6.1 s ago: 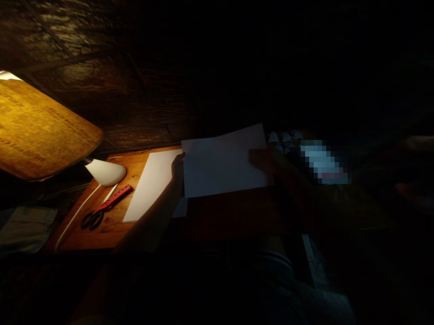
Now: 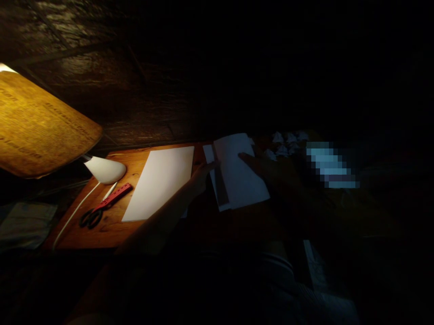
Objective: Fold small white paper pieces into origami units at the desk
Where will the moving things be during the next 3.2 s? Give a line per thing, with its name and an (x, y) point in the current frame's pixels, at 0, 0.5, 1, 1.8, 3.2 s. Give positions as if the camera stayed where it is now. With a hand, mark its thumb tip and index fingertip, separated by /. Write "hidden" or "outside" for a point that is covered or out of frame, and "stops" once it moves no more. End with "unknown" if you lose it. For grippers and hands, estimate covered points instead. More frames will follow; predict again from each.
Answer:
white paper sheet: (237, 173) (237, 175) (233, 170) (229, 167) (224, 161)
right hand: (236, 153)/(238, 152) (231, 156)/(234, 151) (232, 165)/(230, 140) (233, 167)/(230, 140) (228, 173)/(233, 151)

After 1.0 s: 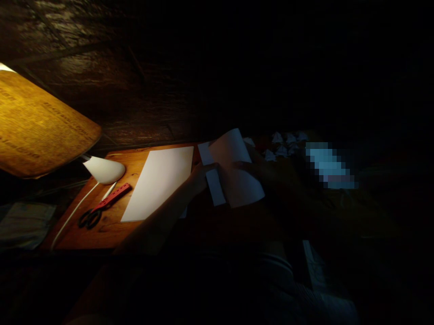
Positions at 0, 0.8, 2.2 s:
white paper sheet: (233, 171) (229, 167) (223, 161)
right hand: (231, 165)/(230, 140) (232, 167)/(229, 140) (228, 173)/(233, 151)

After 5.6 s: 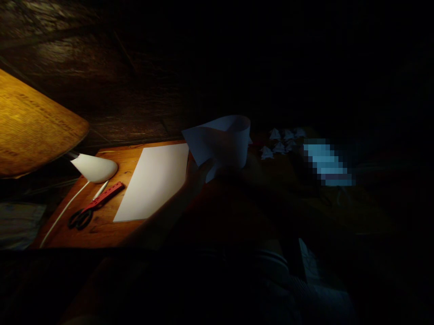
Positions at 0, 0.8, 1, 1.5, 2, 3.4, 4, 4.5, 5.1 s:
white paper sheet: (220, 147) (216, 146) (218, 148) (230, 168) (227, 159) (221, 149) stops
left hand: (217, 155)/(205, 144) (215, 155)/(207, 151) (216, 156)/(208, 155) (225, 167)/(222, 164) (223, 164)/(218, 161) (218, 158)/(211, 159) (218, 158)/(213, 157) (220, 159)/(209, 158) (219, 159)/(212, 161)
right hand: (221, 169)/(223, 155) (223, 167)/(226, 157) (223, 165)/(226, 153) (233, 149)/(236, 141) (228, 159)/(234, 137) (226, 162)/(228, 144) (225, 162)/(228, 146) (225, 163)/(229, 153) (224, 162)/(230, 153)

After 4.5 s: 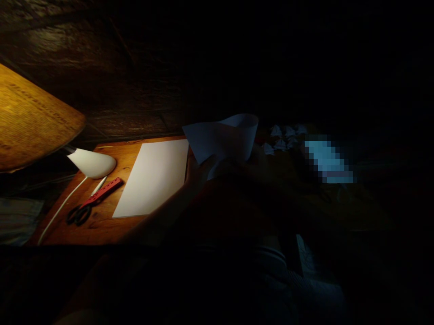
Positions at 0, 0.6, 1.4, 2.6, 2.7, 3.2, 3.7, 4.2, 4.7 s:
white paper sheet: (222, 144) (222, 143) (223, 142) (234, 169) (234, 169) (234, 169) (231, 174) stops
left hand: (220, 154)/(210, 154) (220, 155)/(212, 157) (219, 154)/(212, 156) (229, 167)/(225, 164) (229, 166)/(225, 163) (229, 167)/(225, 164) (222, 158)/(221, 160) stops
right hand: (226, 159)/(230, 149) (225, 158)/(231, 149) (226, 158)/(232, 151) (245, 140)/(248, 145) (245, 140)/(249, 145) (247, 139)/(250, 144) (243, 142)/(243, 147) stops

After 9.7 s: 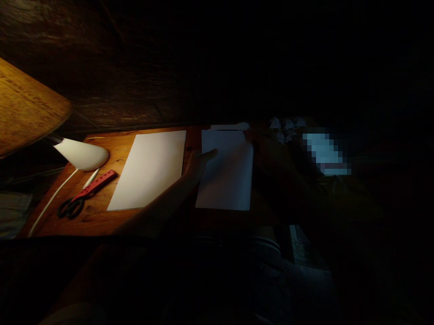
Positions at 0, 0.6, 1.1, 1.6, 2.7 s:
white paper sheet: (225, 169) (224, 167) (224, 164) (218, 154) (213, 150)
left hand: (219, 149)/(216, 151) (217, 148)/(214, 146) (216, 145)/(212, 144) (208, 141)/(202, 140) (200, 136)/(197, 141)
right hand: (244, 136)/(246, 144) (234, 137)/(237, 142) (234, 138)/(240, 147) (226, 153)/(227, 150) (225, 160)/(225, 152)

